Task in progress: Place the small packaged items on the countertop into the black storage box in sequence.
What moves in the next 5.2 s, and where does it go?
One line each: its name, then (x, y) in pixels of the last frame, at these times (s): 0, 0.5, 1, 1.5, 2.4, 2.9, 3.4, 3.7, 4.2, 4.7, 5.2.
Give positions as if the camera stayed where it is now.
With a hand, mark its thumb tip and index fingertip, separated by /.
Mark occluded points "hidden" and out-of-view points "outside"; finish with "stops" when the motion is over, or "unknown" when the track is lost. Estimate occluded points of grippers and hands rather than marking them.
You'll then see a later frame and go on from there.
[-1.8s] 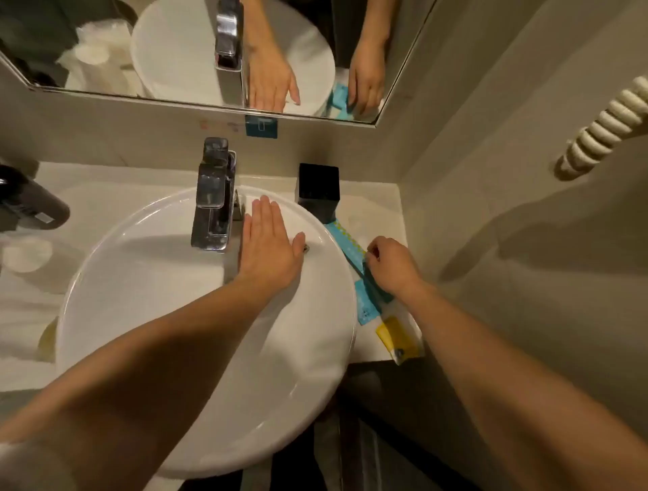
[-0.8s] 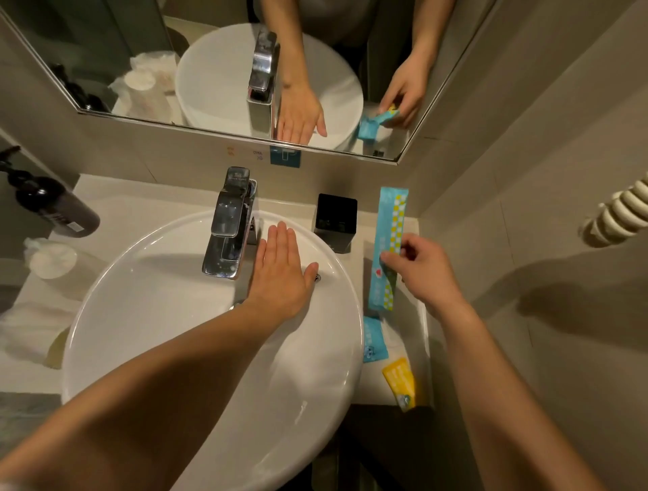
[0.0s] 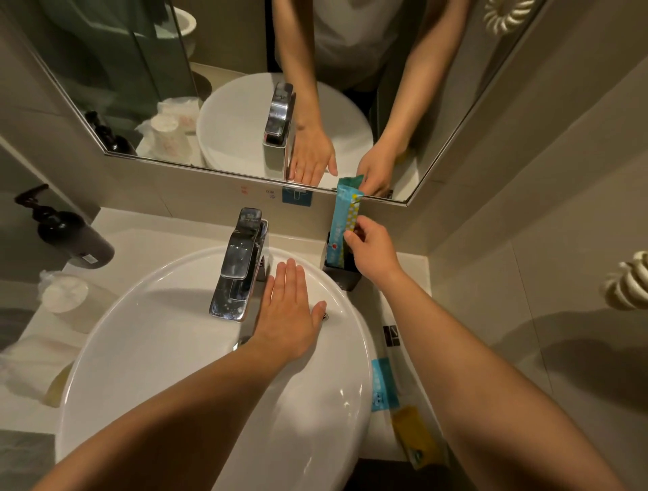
long white packet with black label: (393, 339) (393, 339) (393, 339) (393, 340) (397, 212) (366, 225) (357, 235) (356, 238) (356, 230) stops
small blue sachet: (383, 385) (383, 385) (383, 385) (383, 385) (383, 385) (383, 385) (383, 385) (383, 385) (383, 385) (381, 389) (394, 303)
right hand: (348, 231)/(343, 229) (348, 233)/(347, 231) (394, 276)/(394, 272) (389, 352)/(402, 349) (390, 232)/(391, 233) (369, 230)/(366, 228) (361, 238)/(362, 240) (365, 239)/(366, 237) (396, 335)/(400, 338) (374, 374)/(393, 372) (407, 298)/(411, 301)

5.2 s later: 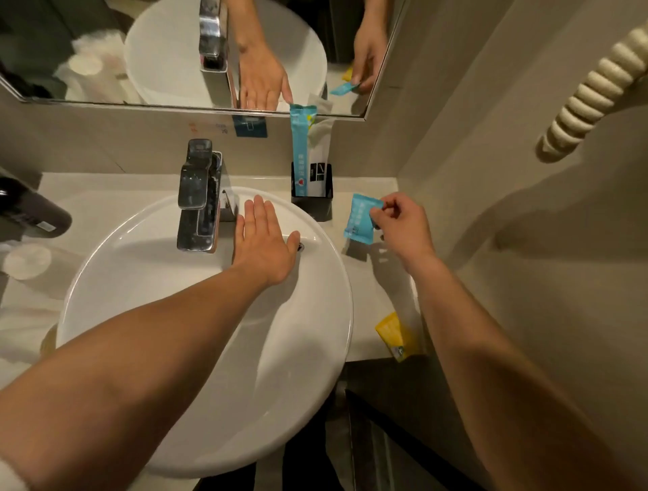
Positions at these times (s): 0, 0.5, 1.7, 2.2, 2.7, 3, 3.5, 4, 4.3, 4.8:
small blue sachet: (362, 219) (308, 176) (309, 190) stops
small yellow sachet: (397, 336) (397, 336) (397, 336) (391, 331) (385, 317) (373, 229) (315, 167) (310, 188) hidden hidden
right hand: (375, 214)/(379, 215) (325, 163)/(322, 166) (358, 187)/(354, 189) (396, 321)/(404, 311) (393, 304)/(395, 308) (388, 221)/(385, 226) (327, 157)/(325, 158) (325, 183)/(322, 188) (328, 182)/(323, 186) (325, 196)/(321, 198)

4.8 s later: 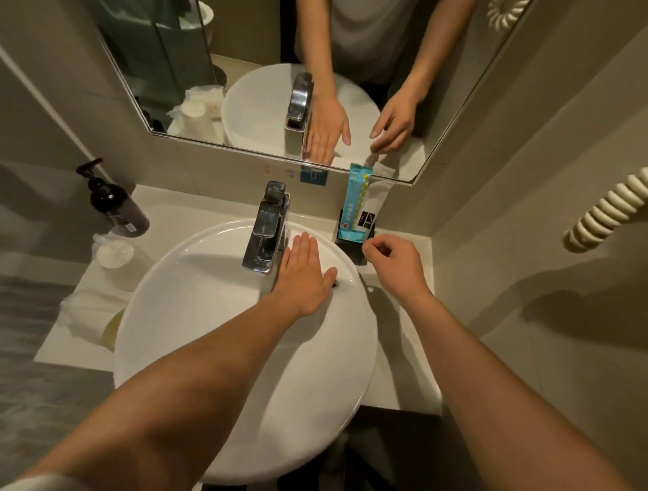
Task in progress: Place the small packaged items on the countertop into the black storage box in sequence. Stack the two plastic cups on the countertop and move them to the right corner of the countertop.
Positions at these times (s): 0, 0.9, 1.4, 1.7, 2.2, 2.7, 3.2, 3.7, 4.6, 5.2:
plastic-wrapped cup: (123, 261) (123, 261) (123, 261) (123, 261) (118, 262) (115, 262) (105, 239) (131, 187) (353, 188) (430, 233)
left hand: (332, 266)/(311, 236) (155, 327)/(140, 306) (28, 327)/(27, 324) (40, 294)/(36, 291) (92, 277)/(81, 240) (98, 273)/(95, 245) (91, 250)/(89, 221) (125, 198)/(129, 164) (349, 196)/(358, 154) (423, 240)/(428, 214)
right hand: (367, 245)/(363, 246) (222, 322)/(233, 284) (108, 305)/(131, 270) (99, 283)/(121, 249) (110, 274)/(129, 240) (106, 270)/(122, 244) (100, 250)/(118, 222) (130, 198)/(150, 164) (360, 207)/(379, 175) (432, 246)/(444, 223)

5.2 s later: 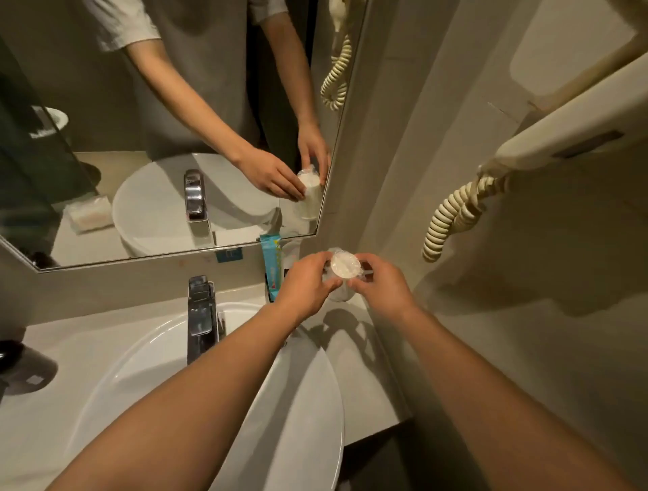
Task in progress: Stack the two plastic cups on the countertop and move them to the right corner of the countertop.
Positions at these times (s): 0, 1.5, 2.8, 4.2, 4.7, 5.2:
plastic-wrapped cup: outside outside outside outside (128, 314) (348, 290)
left hand: (340, 280)/(337, 257) (341, 283)/(340, 266) outside outside (83, 329)/(89, 298) (335, 297)/(337, 278)
right hand: (349, 282)/(351, 261) (352, 282)/(351, 277) outside outside (106, 338)/(121, 290) (349, 313)/(360, 277)

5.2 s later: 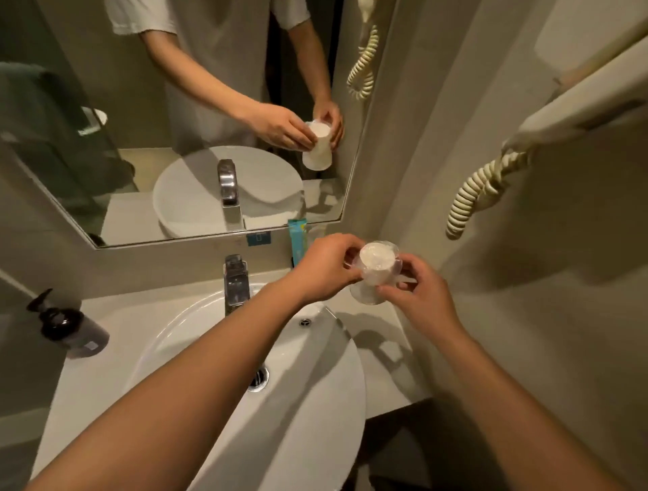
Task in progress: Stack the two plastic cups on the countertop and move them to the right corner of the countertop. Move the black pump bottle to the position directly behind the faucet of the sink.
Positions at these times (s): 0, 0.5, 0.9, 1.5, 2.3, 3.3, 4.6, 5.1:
plastic-wrapped cup: (375, 270) (382, 277) (365, 269) (356, 274) (356, 276) (356, 277) stops
left hand: (363, 274)/(365, 257) (369, 283)/(372, 269) (351, 269)/(353, 259) (343, 273)/(346, 265) (348, 278)/(350, 261) (348, 280)/(346, 254) (67, 329)/(54, 304) outside
right hand: (376, 289)/(387, 257) (382, 295)/(389, 272) (363, 283)/(370, 265) (355, 286)/(362, 271) (355, 287)/(363, 271) (359, 287)/(370, 270) (149, 306)/(151, 267) (43, 340)/(53, 304)

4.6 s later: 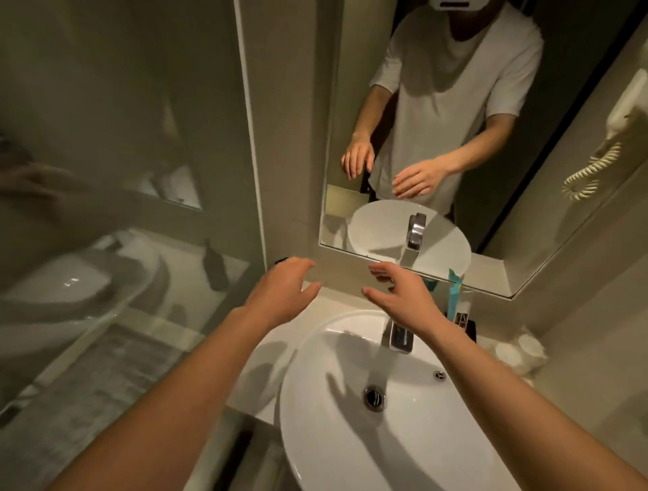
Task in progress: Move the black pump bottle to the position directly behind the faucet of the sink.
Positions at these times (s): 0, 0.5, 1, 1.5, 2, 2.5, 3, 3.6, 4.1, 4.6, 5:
black pump bottle: (280, 261) (280, 261) (280, 261) (263, 268) (273, 267) (319, 267) (339, 272) (343, 272) stops
left hand: (317, 282)/(310, 265) (254, 283)/(247, 271) (264, 288)/(257, 275) (272, 295)/(271, 277) (280, 295)/(281, 276) (324, 293)/(331, 273) (340, 295)/(352, 280) (344, 300)/(351, 279) (352, 300)/(346, 282) stops
right hand: (364, 290)/(369, 266) (289, 284)/(296, 265) (283, 290)/(291, 276) (278, 283)/(281, 274) (285, 281)/(287, 275) (330, 279)/(331, 274) (349, 283)/(351, 279) (351, 280)/(355, 277) (361, 272)/(373, 270) (365, 270)/(363, 276) (357, 272)/(355, 278)

